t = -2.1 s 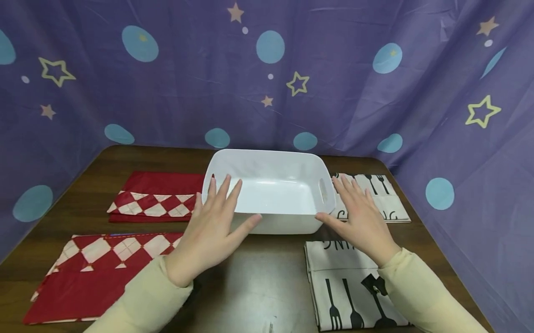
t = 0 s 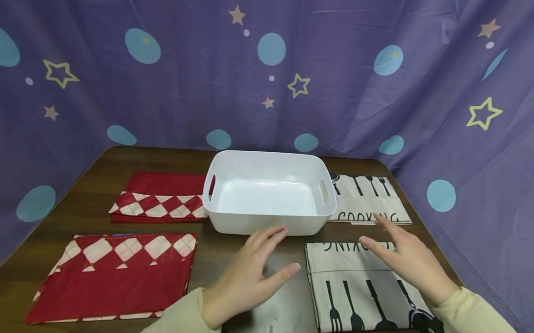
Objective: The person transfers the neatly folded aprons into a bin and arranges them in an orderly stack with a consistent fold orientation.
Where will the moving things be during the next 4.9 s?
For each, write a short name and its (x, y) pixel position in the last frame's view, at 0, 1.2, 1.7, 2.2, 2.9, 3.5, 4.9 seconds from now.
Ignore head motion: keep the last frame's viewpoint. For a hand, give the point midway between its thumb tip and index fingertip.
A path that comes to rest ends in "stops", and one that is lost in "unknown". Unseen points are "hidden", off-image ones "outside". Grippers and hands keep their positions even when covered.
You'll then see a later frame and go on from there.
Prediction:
left hand: (288, 248) (299, 255) (301, 258) (308, 264) (312, 273) (310, 276) (314, 278)
right hand: (361, 224) (377, 239) (384, 244) (388, 247) (388, 262) (390, 265) (389, 269)

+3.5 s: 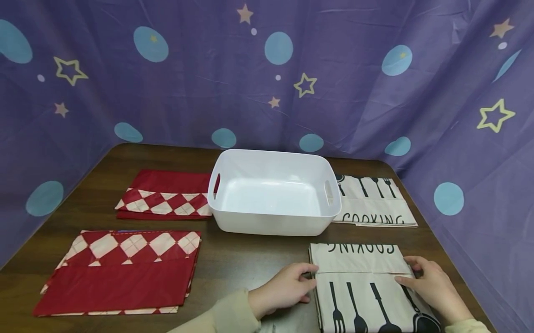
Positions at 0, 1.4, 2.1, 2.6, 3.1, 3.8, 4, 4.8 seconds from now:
folded white apron with black utensil print: (365, 284) (363, 284) (361, 284) (363, 282) (366, 280) (368, 277) (368, 275) (362, 265)
left hand: (314, 277) (318, 279) (318, 282) (319, 282) (320, 279) (323, 277) (322, 275) (312, 265)
right hand: (395, 268) (394, 272) (395, 268) (398, 267) (401, 264) (406, 260) (405, 258) (400, 248)

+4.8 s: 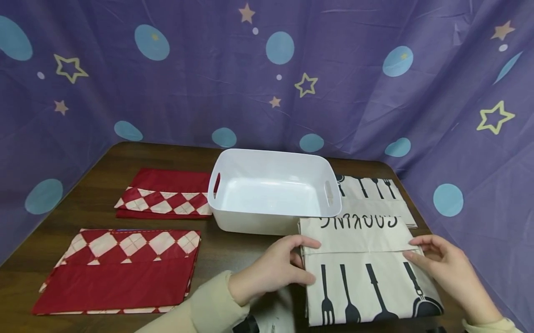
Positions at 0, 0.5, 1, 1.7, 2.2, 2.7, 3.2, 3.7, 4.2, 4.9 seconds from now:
folded white apron with black utensil print: (362, 265) (355, 258) (345, 250) (334, 236) (327, 230) (319, 225) (313, 222) (307, 217) (302, 211) (295, 202)
left hand: (312, 264) (305, 255) (293, 243) (282, 228) (273, 220) (265, 212) (259, 209) (253, 204) (247, 199) (242, 188)
right hand: (400, 248) (394, 242) (386, 233) (377, 219) (372, 215) (361, 214) (355, 210) (348, 205) (343, 200) (337, 191)

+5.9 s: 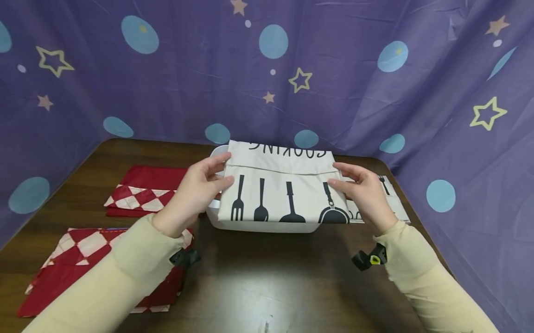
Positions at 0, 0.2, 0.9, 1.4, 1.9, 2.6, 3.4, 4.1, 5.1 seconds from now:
folded white apron with black utensil print: (282, 180) (281, 179) (274, 172) (270, 169) (270, 172) (264, 200) stops
left hand: (226, 166) (225, 164) (222, 157) (217, 147) (209, 139) (210, 143) (205, 138) (203, 145) (189, 160)
right hand: (325, 171) (323, 170) (318, 164) (315, 160) (316, 159) (315, 164) (313, 160) (300, 166) (275, 187)

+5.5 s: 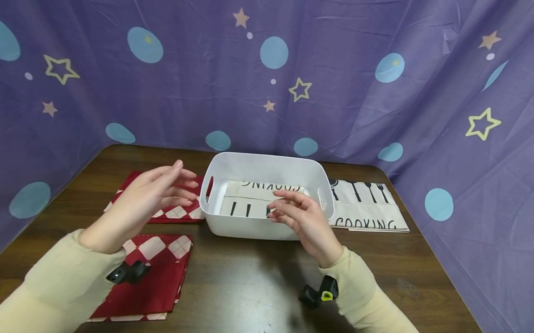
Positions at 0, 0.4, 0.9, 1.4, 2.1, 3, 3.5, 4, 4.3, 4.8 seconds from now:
left hand: (183, 172) (174, 179) (159, 190) (146, 198) (134, 210) (116, 219) (108, 223) (101, 223) (94, 222) (84, 227)
right hand: (268, 199) (262, 206) (256, 213) (248, 220) (236, 230) (223, 241) (220, 244) (213, 248) (210, 249) (204, 251)

